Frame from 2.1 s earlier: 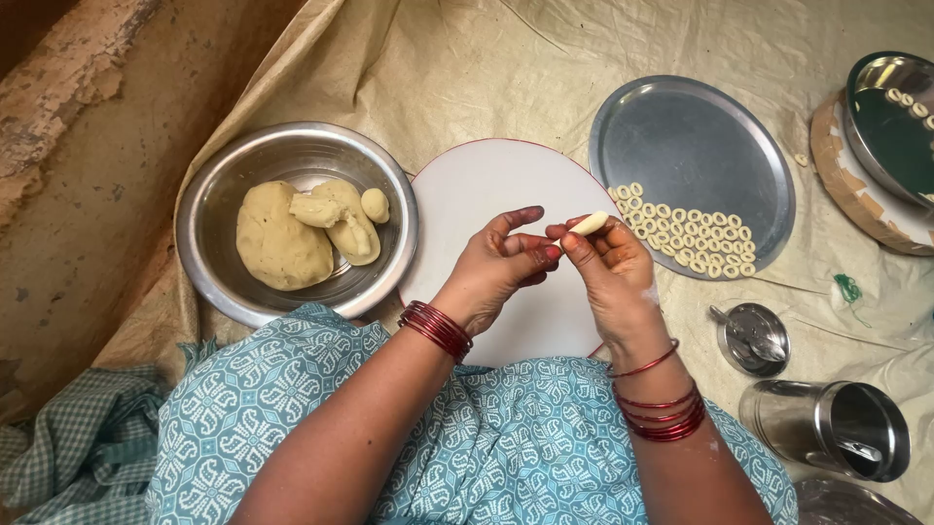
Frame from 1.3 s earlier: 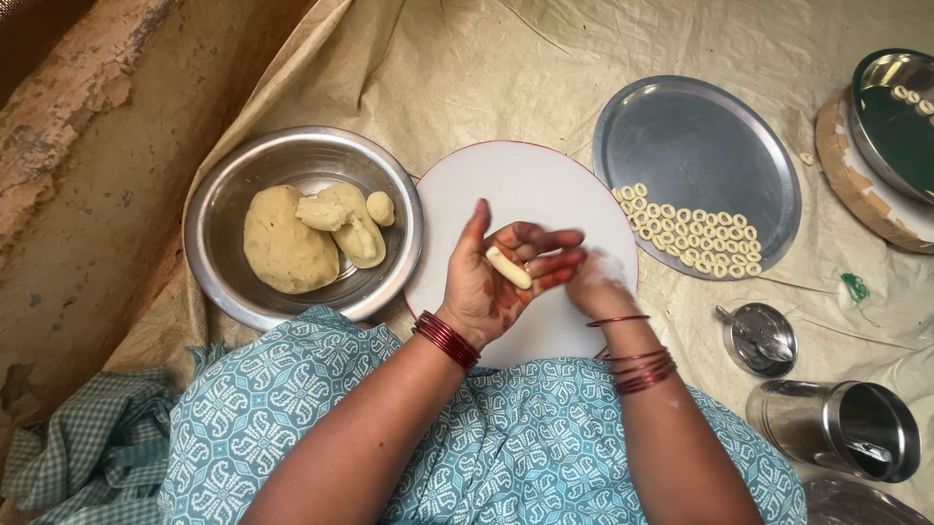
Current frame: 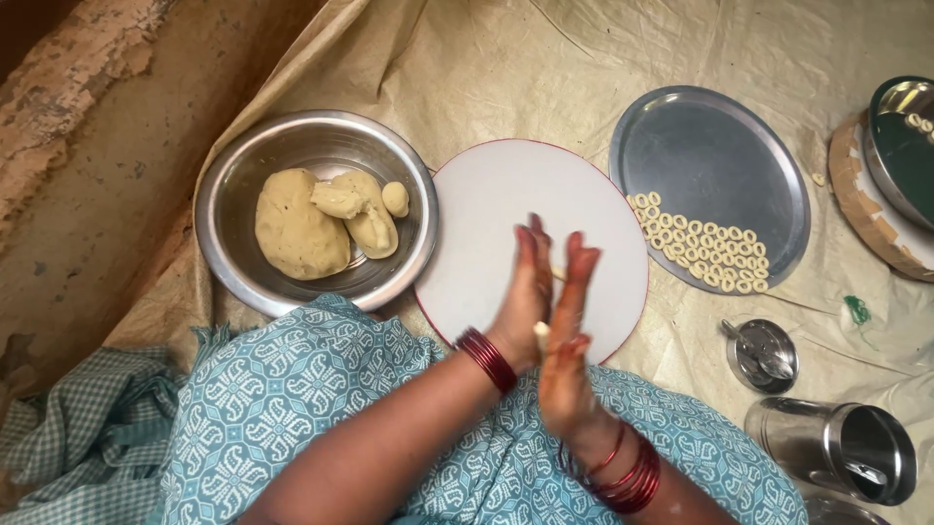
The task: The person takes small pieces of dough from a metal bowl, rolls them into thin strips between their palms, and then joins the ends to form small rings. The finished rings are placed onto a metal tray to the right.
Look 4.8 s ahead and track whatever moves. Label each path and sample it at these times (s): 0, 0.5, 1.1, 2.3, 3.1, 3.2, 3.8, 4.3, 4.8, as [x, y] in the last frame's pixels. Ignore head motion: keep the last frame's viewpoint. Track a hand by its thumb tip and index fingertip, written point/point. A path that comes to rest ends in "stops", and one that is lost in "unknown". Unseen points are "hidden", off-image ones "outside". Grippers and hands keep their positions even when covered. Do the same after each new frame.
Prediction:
small piece of pale dough: [543, 330] [562, 310] hidden [558, 278] [543, 294] [519, 303] [572, 297] [574, 300] hidden
left hand: [514, 234]/[542, 222] [533, 249]/[555, 233] [542, 246]/[589, 222] [471, 235]/[575, 217] [511, 241]/[594, 220] [497, 235]/[571, 217] [512, 248]/[571, 245] [491, 222]/[610, 228] [513, 241]/[599, 231]
right hand: [590, 321]/[593, 234] [593, 275]/[598, 213] [571, 291]/[581, 224] [609, 274]/[622, 202] [560, 300]/[596, 232] [541, 315]/[569, 242] [556, 267]/[608, 239] [670, 223]/[724, 182] [570, 273]/[606, 201]

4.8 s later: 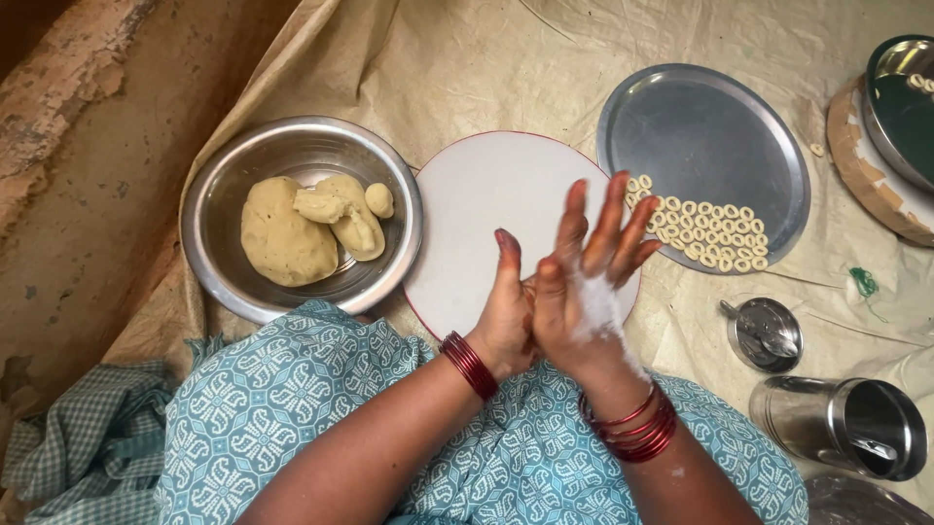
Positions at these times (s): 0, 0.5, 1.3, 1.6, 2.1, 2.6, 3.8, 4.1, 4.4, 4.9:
small piece of pale dough: hidden hidden [553, 306] [520, 274] [548, 282] [520, 279] [528, 252] [576, 241] [562, 256] [559, 258]
left hand: [497, 235]/[587, 219] [544, 254]/[571, 207] [478, 231]/[579, 225] [462, 222]/[551, 212] [476, 228]/[598, 220] [461, 238]/[562, 206] [479, 208]/[537, 192] [545, 220]/[575, 247] [531, 224]/[524, 250] [548, 255]/[545, 253]
right hand: [556, 264]/[589, 188] [548, 277]/[571, 194] [610, 221]/[607, 223] [528, 293]/[541, 278] [603, 244]/[602, 216] [540, 265]/[563, 189] [544, 260]/[542, 250] [591, 232]/[577, 237] [585, 243]/[568, 241] [564, 260]/[555, 239]

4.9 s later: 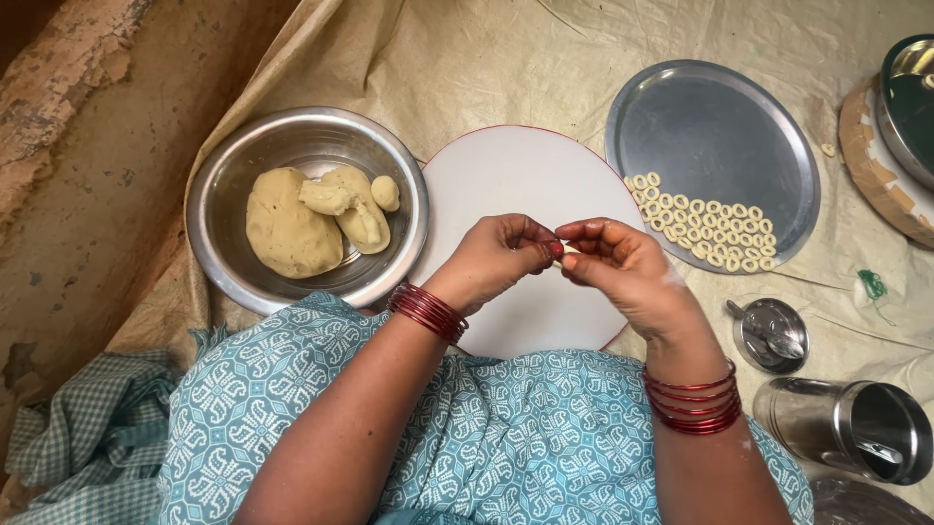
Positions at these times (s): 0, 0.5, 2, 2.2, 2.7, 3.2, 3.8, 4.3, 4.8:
small piece of pale dough: [565, 254] [562, 256] [569, 220] [557, 240] [549, 305] [544, 299] [537, 293] [556, 290] [581, 211]
left hand: [554, 251]/[551, 249] [546, 254]/[537, 263] [539, 203]/[547, 197] [492, 183]/[554, 190] [496, 217]/[609, 213] [503, 227]/[596, 214] [503, 228]/[595, 228] [497, 219]/[597, 226] [548, 217]/[562, 196]
right hand: [570, 257]/[562, 235] [562, 258]/[559, 250] [592, 222]/[588, 206] [557, 252]/[556, 226] [605, 233]/[619, 175] [579, 247]/[610, 181] [559, 238]/[595, 184] [558, 278]/[560, 251] [622, 225]/[608, 210]

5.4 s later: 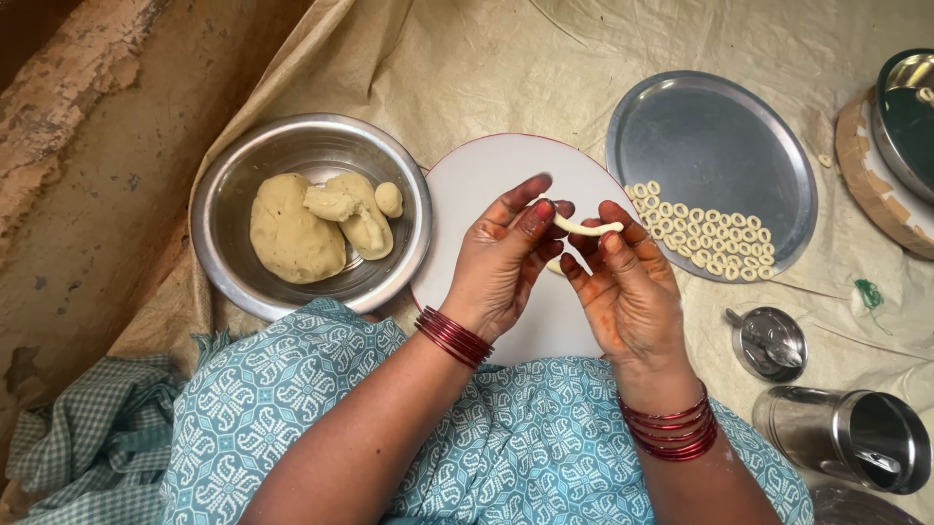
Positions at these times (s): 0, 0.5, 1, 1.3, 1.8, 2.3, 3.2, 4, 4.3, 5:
small piece of pale dough: [587, 229] [592, 243] [588, 240] [587, 234] [576, 243] [569, 238] [562, 249] [565, 250] [565, 246] [528, 258]
left hand: [544, 210]/[551, 183] [572, 237]/[583, 207] [564, 231]/[566, 213] [567, 244]/[573, 226] [571, 247]/[587, 217] [560, 248]/[560, 230] [559, 254]/[556, 256] [557, 252]/[556, 254] [553, 239]/[558, 244] [524, 237]/[507, 230]
right hand: [614, 240]/[606, 214] [616, 239]/[612, 217] [610, 240]/[616, 226] [605, 242]/[607, 223] [591, 251]/[585, 231] [584, 254]/[610, 203] [582, 259]/[612, 197] [587, 248]/[611, 195] [583, 250]/[603, 198] [539, 258]/[544, 228]

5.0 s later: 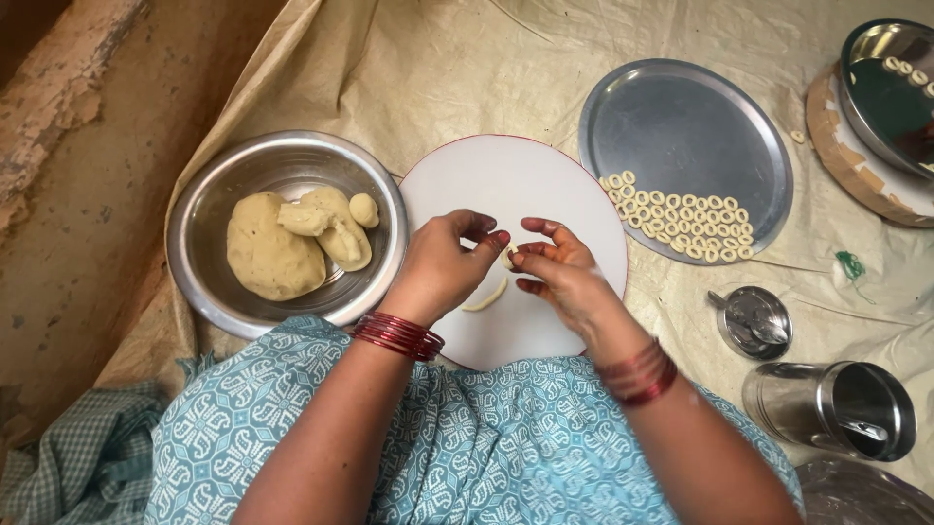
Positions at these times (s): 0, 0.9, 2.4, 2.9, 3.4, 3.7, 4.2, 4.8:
short dough strip: [545, 268] [545, 268] [499, 287] [537, 264] [549, 258] [546, 262] [546, 263] [534, 259]
thin curved dough strip: [487, 299] hidden hidden [497, 280] [515, 264] [527, 257] [529, 257] [508, 240]
left hand: [502, 238]/[486, 232] [510, 286]/[482, 275] [499, 243]/[479, 232] [522, 261]/[523, 265] [522, 246]/[519, 272] [530, 262]/[527, 272] [531, 260]/[525, 276] [510, 221]/[518, 247]
right hand: [519, 257]/[524, 226] [663, 195]/[670, 164] [519, 294]/[516, 287] [554, 250]/[538, 248] [539, 269]/[535, 250] [536, 275]/[534, 250] [538, 272]/[536, 247] [545, 247]/[536, 247]

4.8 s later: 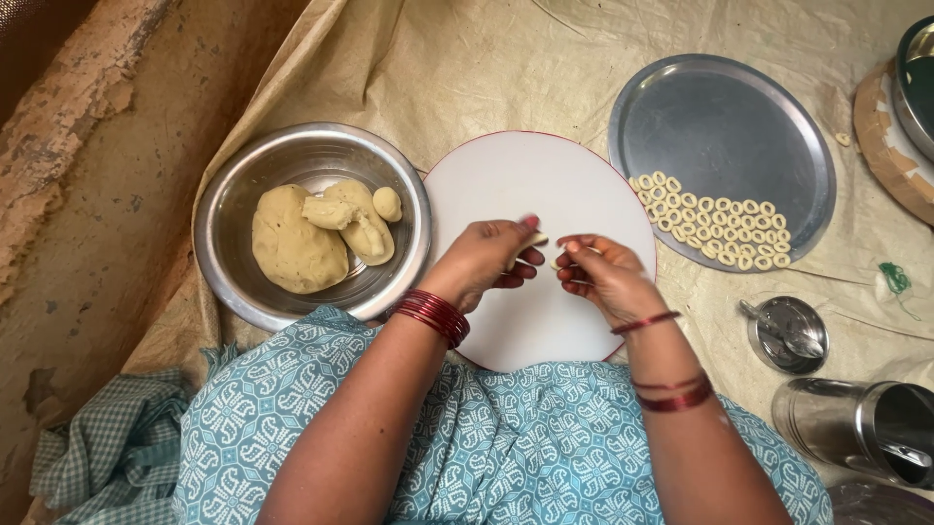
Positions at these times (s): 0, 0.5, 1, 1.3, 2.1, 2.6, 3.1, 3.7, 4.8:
thin curved dough strip: [536, 239] [521, 242] [542, 251] [518, 281] hidden hidden [568, 322] [567, 294] [596, 228]
left hand: [534, 220]/[541, 246] [507, 199]/[537, 232] [492, 195]/[559, 216] [458, 196]/[574, 189] [513, 244]/[584, 210] [508, 232]/[591, 214] [492, 228]/[622, 232] [485, 234]/[591, 218] [576, 241]/[584, 220]
right hand: [569, 247]/[559, 248] [563, 233]/[560, 237] [541, 262]/[546, 259] [566, 260]/[564, 255] [563, 272]/[582, 201] [563, 270]/[586, 204] [626, 227]/[663, 172] [589, 251]/[618, 187] [635, 228]/[620, 225]

